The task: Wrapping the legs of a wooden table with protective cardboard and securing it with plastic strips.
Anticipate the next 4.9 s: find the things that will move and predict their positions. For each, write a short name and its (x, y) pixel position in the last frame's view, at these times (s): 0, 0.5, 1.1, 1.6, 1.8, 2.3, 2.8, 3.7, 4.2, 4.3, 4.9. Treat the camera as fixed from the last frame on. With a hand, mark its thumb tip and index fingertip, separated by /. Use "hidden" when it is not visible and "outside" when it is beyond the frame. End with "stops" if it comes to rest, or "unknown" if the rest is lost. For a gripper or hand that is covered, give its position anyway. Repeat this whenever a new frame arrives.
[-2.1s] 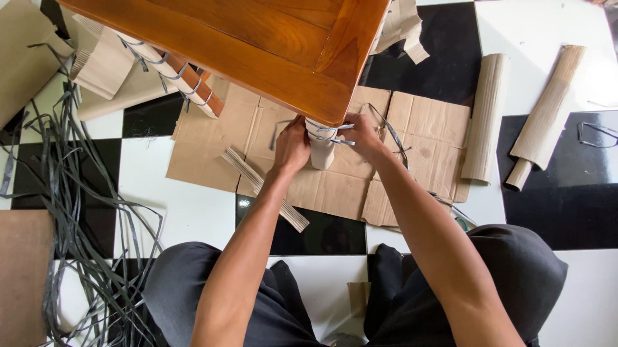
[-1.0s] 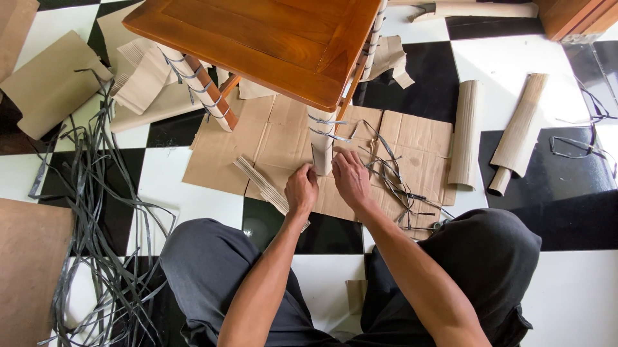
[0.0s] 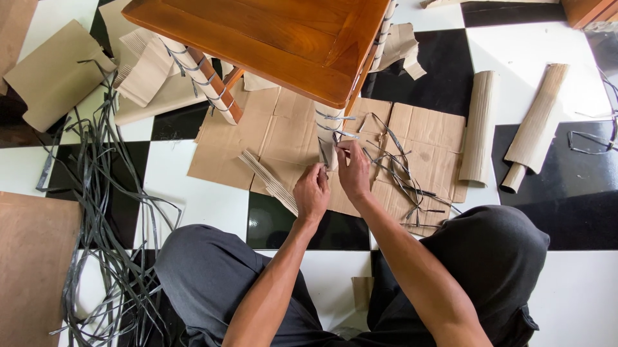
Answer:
gray plastic strip: (324, 155) (324, 155) (324, 154) (329, 151) (331, 154) (328, 151) (329, 146) stops
left hand: (323, 170)/(327, 167) (328, 178)/(333, 177) (319, 158)/(317, 147) (325, 167)/(325, 170) (327, 171)/(326, 173) (321, 156)/(327, 153) (325, 145)/(322, 154) (308, 144)/(307, 148) (303, 143)/(304, 149) (306, 143)/(308, 150) (322, 146)/(317, 148)
right hand: (338, 148)/(337, 147) (331, 157)/(324, 153) (326, 159)/(321, 154) (335, 153)/(332, 151) (337, 153)/(335, 153) (331, 154)/(336, 153) (333, 149)/(336, 146) (359, 140)/(350, 144) (337, 147)/(343, 130) (337, 148)/(341, 137) (339, 147)/(336, 152)

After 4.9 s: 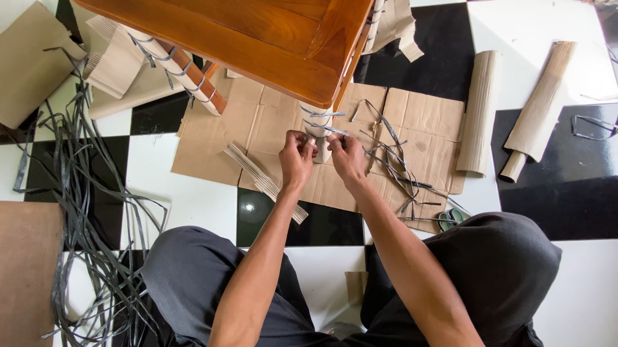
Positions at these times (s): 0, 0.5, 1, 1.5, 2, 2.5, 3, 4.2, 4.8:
left hand: (312, 138)/(306, 140) (319, 142)/(320, 143) (322, 145)/(321, 142) (322, 146)/(321, 145) (324, 147)/(325, 147) (321, 147)/(321, 145) (320, 146)/(319, 146) stops
right hand: (331, 138)/(328, 144) (328, 148)/(322, 153) (333, 149)/(345, 137) (329, 146)/(329, 150) (325, 141)/(327, 142) (324, 143)/(326, 143) (322, 146)/(325, 145) (323, 143)/(326, 143) (326, 142)/(330, 136)

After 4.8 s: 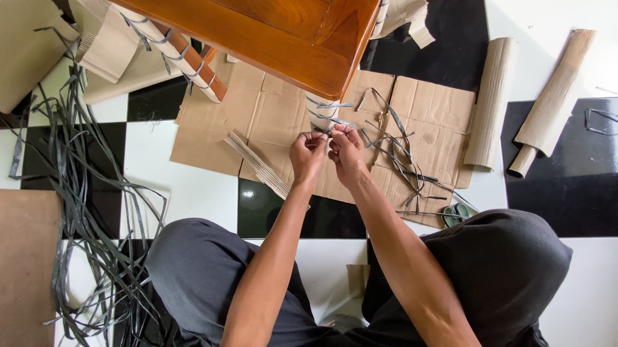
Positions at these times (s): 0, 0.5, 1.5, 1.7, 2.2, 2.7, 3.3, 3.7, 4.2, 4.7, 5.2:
gray plastic strip: (326, 133) (329, 131) (331, 132) (330, 120) stops
left hand: (326, 137)/(322, 138) (327, 134)/(326, 132) (316, 134)/(315, 130) (311, 148)/(306, 142) (293, 190)/(286, 186) (284, 197)/(277, 194) stops
right hand: (333, 132)/(337, 125) (332, 128)/(336, 124) (349, 129)/(348, 131) (356, 161)/(356, 162) (360, 178)/(360, 176) (373, 179)/(372, 176) (405, 180)/(409, 178) (401, 182)/(405, 181) (404, 184)/(410, 182) (405, 184)/(409, 181) (406, 162)/(411, 158)

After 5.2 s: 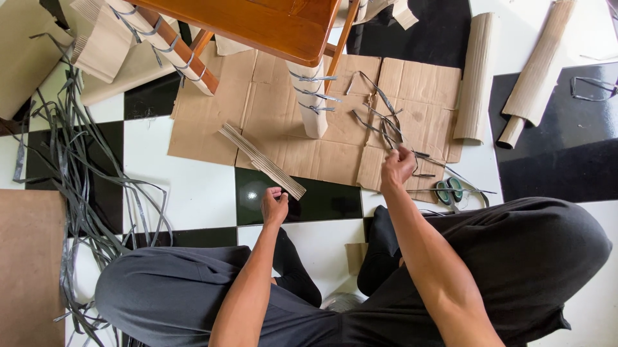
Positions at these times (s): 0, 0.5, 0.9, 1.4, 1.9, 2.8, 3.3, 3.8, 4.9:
gray plastic strip: (394, 143) (357, 89) (328, 102) (321, 110) (302, 114) (301, 112) (302, 115) (303, 108) (309, 117)
left hand: (284, 195)/(279, 190) (277, 132)/(274, 126) (291, 103)/(294, 105) (289, 109)/(286, 116) (283, 119)/(286, 124) (288, 130)/(291, 130) (306, 127)/(310, 129) (299, 113)/(302, 114) (301, 116)/(301, 117)
right hand: (396, 151)/(400, 147) (355, 96)/(361, 88) (327, 90)/(318, 85) (334, 104)/(327, 103) (317, 118)/(319, 121) (311, 116)/(312, 114) (307, 115)/(302, 115) (307, 117)/(302, 114) (319, 109)/(315, 111)

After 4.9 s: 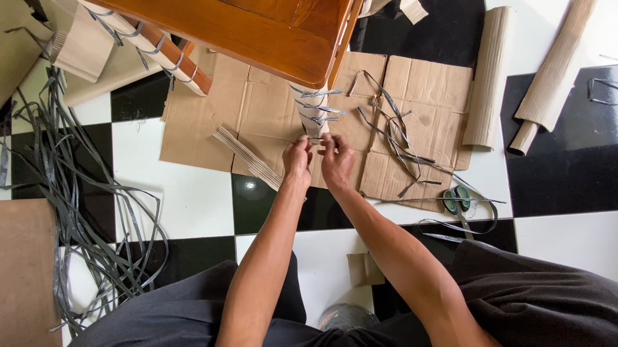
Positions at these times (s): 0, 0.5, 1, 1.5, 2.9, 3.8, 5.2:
gray plastic strip: (316, 140) (322, 137) (317, 137) (319, 136) (317, 143) (317, 138) (331, 124)
left hand: (306, 136)/(306, 137) (293, 138)/(294, 138) (295, 138)/(293, 138) (306, 136)/(305, 138) (316, 141)/(314, 141) (314, 146)/(314, 142) (295, 176)/(293, 174)
right hand: (327, 135)/(323, 136) (346, 129)/(339, 132) (325, 140)/(323, 139) (329, 136)/(323, 142) (319, 148)/(318, 152) (320, 140)/(316, 146) (389, 169)/(394, 162)

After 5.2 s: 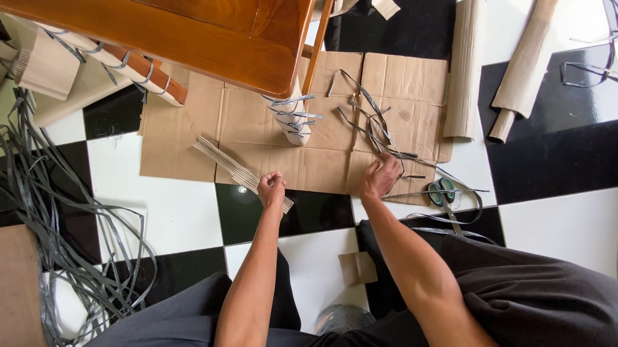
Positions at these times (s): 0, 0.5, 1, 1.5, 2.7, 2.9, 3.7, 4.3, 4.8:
gray plastic strip: (379, 138) (383, 135) (379, 144) (334, 157) (301, 139) (305, 141) (308, 146) stops
left hand: (281, 175)/(279, 173) (282, 177)/(281, 174) (284, 172)/(284, 171) (273, 127)/(281, 123) (295, 156)/(299, 155) (302, 158)/(306, 157) (309, 155)/(308, 159) (300, 147)/(309, 141) (309, 148)/(307, 149)
right hand: (376, 162)/(380, 155) (394, 144)/(402, 142) (377, 133)/(379, 135) (321, 129)/(315, 124) (316, 140)/(313, 139) (314, 141)/(310, 139) (311, 153)/(308, 151) (314, 152)/(309, 147) (314, 151)/(312, 147)

